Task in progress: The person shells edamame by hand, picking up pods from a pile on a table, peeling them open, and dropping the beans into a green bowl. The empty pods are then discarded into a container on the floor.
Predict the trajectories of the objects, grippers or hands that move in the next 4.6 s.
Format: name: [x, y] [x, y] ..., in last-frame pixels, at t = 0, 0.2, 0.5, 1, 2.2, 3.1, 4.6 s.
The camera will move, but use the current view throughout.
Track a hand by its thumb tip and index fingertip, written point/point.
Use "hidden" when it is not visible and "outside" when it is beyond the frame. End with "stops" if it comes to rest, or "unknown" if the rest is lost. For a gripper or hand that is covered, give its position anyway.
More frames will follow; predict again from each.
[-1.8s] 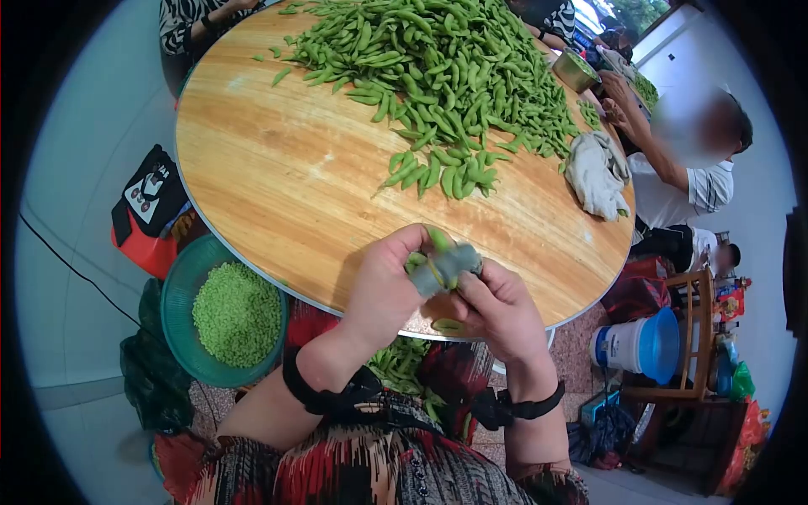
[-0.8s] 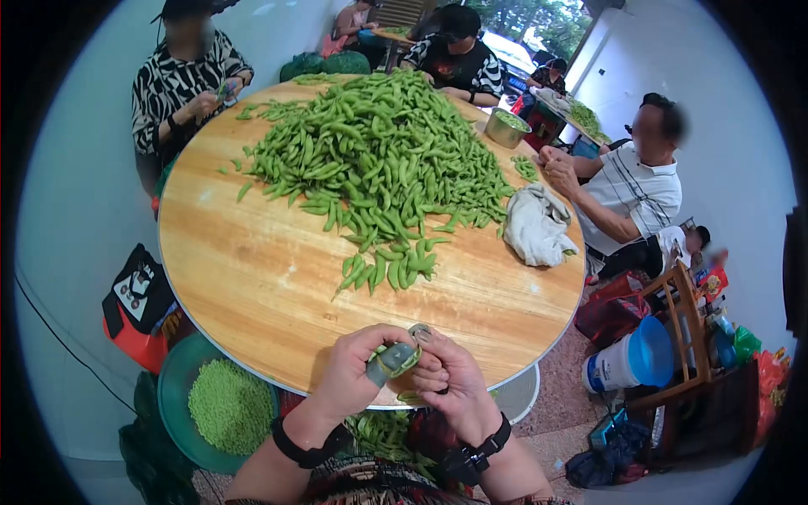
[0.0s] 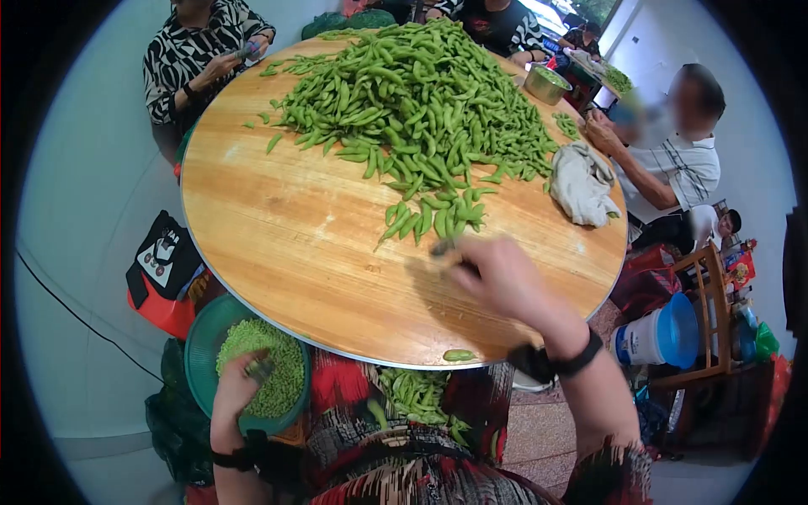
small black-handled knife: [465, 266] hidden hidden hidden hidden [476, 264] [432, 306]
green edamame pod: hidden hidden [442, 236] hidden [443, 332] [443, 351] [443, 351]
green edamame pod: hidden hidden hidden hidden hidden [455, 257] [412, 304]
left hand: [266, 371]/[266, 352] [245, 370]/[238, 351] [276, 348]/[280, 333] [439, 334]/[448, 312] [443, 315]/[445, 311] [442, 338]/[450, 321] [409, 319]/[419, 298]
right hand: [447, 269]/[448, 258] [411, 218]/[409, 205] [449, 253]/[456, 242] [450, 270]/[453, 270] [465, 325]/[461, 347] [473, 268]/[485, 266] [435, 292]/[441, 299]

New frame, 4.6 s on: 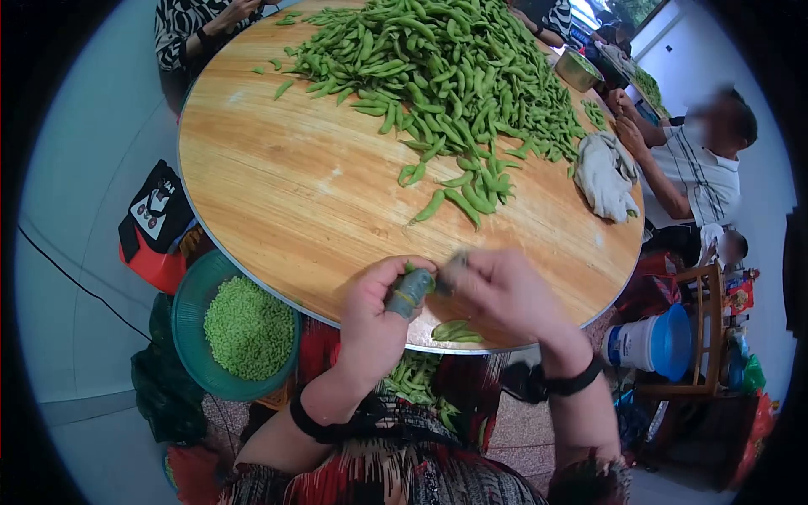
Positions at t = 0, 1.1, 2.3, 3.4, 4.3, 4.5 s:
small black-handled knife: [446, 283] [472, 327] [521, 292] [475, 340] hidden hidden
green edamame pod: [423, 278] [447, 284] [461, 285] [461, 293] [449, 328] [449, 328]
green edamame pod: [429, 207] [429, 207] [429, 207] [429, 207] [425, 215] [432, 231]
left hand: [418, 294]/[432, 271] [439, 292]/[442, 274] [445, 304]/[456, 285] [453, 322]/[459, 311] [420, 296]/[434, 286] [450, 345]/[471, 333]
right hand: [451, 266]/[455, 275] [472, 315]/[466, 341] [497, 289]/[493, 287] [474, 319]/[461, 336] [454, 219]/[453, 212] [466, 236]/[465, 231]

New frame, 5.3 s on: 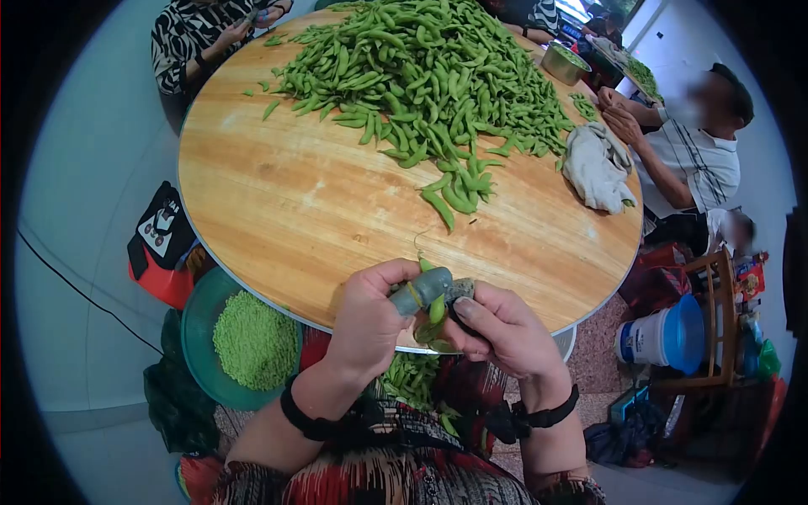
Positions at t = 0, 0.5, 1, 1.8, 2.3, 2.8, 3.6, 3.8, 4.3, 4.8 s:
small black-handled knife: [460, 319] [454, 273] [458, 244] [493, 236] [476, 271] [468, 236] [402, 237] [451, 285] [473, 314] [463, 315]
green edamame pod: [433, 289] [429, 260] [436, 232] [461, 247] [461, 239] hidden hidden hidden hidden hidden
green edamame pod: hidden hidden hidden hidden hidden hidden [371, 217] [422, 264] [446, 275] [431, 258]
left hand: [431, 285]/[437, 279] [440, 246]/[441, 244] [420, 232]/[433, 214] [451, 264]/[457, 222] [437, 273]/[448, 241] [225, 309]/[227, 296] [340, 237]/[362, 220] [409, 261]/[423, 252] [451, 281]/[445, 277] [432, 257]/[433, 255]
right hand: [461, 304]/[453, 327] [446, 273]/[438, 286] [449, 229]/[449, 247] [471, 234]/[469, 225] [482, 219]/[492, 218] [447, 248]/[447, 239] [389, 223]/[401, 247] [448, 278]/[453, 307] [471, 298]/[463, 323] [468, 293]/[455, 313]

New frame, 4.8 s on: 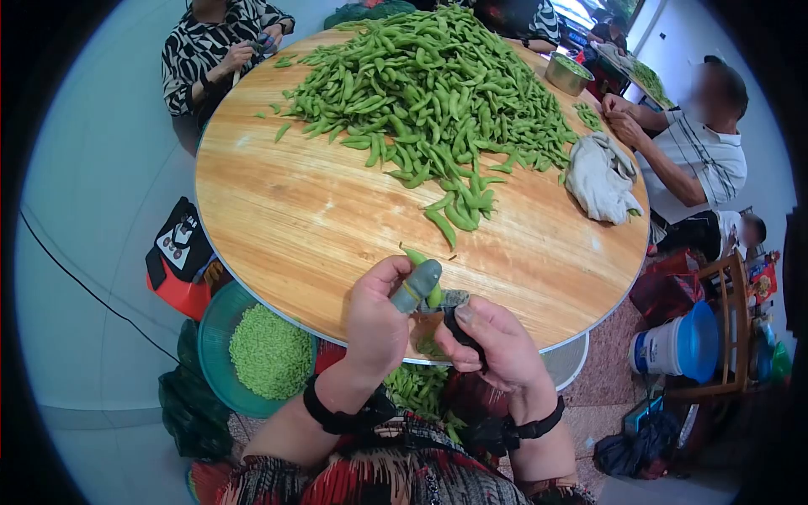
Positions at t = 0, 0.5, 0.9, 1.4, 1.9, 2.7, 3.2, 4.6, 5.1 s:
small black-handled knife: [457, 328] [463, 318] [480, 296] [485, 312] [455, 341] [463, 325] [456, 286] [457, 338] [498, 288]
green edamame pod: [427, 275] [436, 280] [439, 313] [452, 279] [425, 302] [432, 289] hidden hidden hidden
green edamame pod: [443, 227] [443, 227] [443, 227] [443, 227] [443, 227] [443, 227] [443, 227] [446, 295] [455, 284]
left hand: [428, 274]/[429, 272] [446, 301]/[443, 282] [437, 319]/[426, 263] [414, 288]/[428, 266] [431, 305]/[439, 295] [445, 310]/[445, 286] [372, 262]/[387, 246] [443, 313]/[452, 300] [423, 294]/[433, 254]
right hand: [462, 307]/[450, 326] [455, 296]/[446, 312] [462, 286]/[461, 279] [460, 306]/[458, 297] [457, 323]/[450, 344] [459, 305]/[452, 322] [439, 291]/[445, 283] [452, 312]/[443, 325] [487, 269]/[487, 270]

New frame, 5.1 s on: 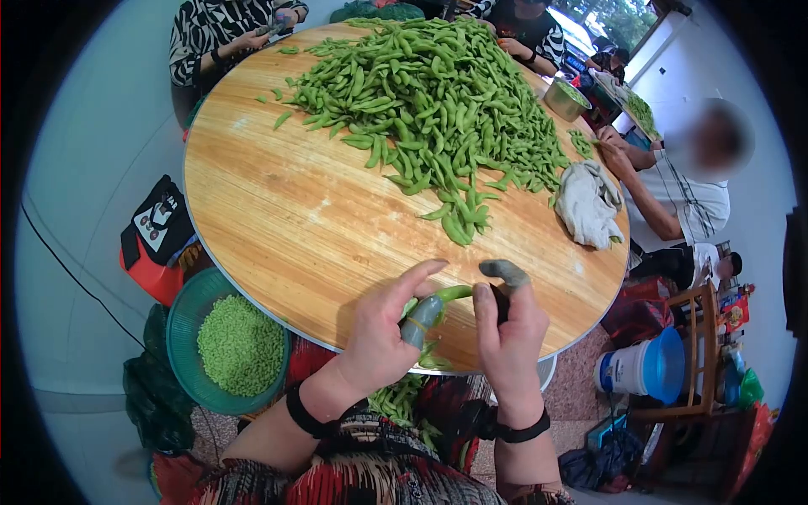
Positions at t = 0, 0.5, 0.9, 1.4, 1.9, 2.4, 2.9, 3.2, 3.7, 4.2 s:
small black-handled knife: [499, 303] [469, 329] [462, 354] [462, 341] [462, 351] [460, 346] [466, 314] [472, 328] [466, 357] hidden
green edamame pod: [449, 295] [436, 296] [432, 303] [436, 305] [442, 321] [439, 307] [434, 288] [443, 306] [446, 322] [424, 261]
left hand: [423, 303]/[439, 265] [434, 304]/[446, 289] [437, 302]/[441, 300] [443, 314]/[450, 306] [436, 315]/[446, 317] [429, 290]/[443, 297] [431, 295]/[439, 288] [425, 307]/[437, 291] [430, 324]/[444, 304] [399, 286]/[401, 278]
right hand: [490, 284]/[488, 285] [446, 319]/[447, 318] [464, 332]/[452, 351] [458, 330]/[445, 337] [453, 336]/[451, 355] [453, 328]/[450, 343] [443, 313]/[446, 323] [470, 327]/[463, 323] [460, 328]/[458, 352] [434, 261]/[436, 273]

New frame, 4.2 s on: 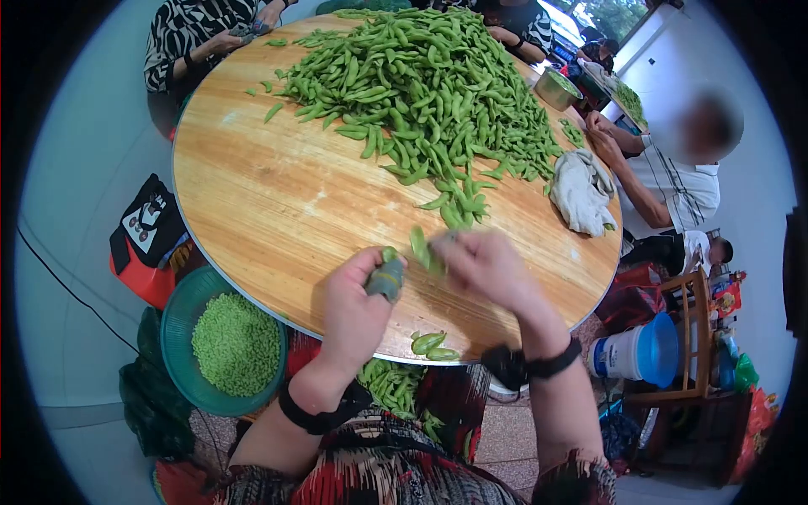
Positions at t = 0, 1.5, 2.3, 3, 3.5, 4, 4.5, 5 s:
small black-handled knife: hidden [469, 279] [479, 359] [446, 344] [424, 360] [428, 308] [450, 302] [446, 295]
green edamame pod: hidden [451, 276] [449, 324] [419, 315] [406, 326] [395, 283] [416, 312] [426, 323]
left hand: [404, 276]/[406, 269] [365, 328]/[391, 288] [447, 337]/[451, 319] [419, 318]/[417, 317] [410, 324]/[418, 328] [409, 300]/[409, 271] [401, 318]/[419, 295] [283, 262]/[295, 247]
right hand: [439, 251]/[440, 263] [464, 291]/[479, 285] [484, 339]/[473, 367] [447, 328]/[438, 346] [425, 333]/[414, 344] [421, 302]/[415, 320] [434, 298]/[438, 283] [440, 300]/[440, 283]

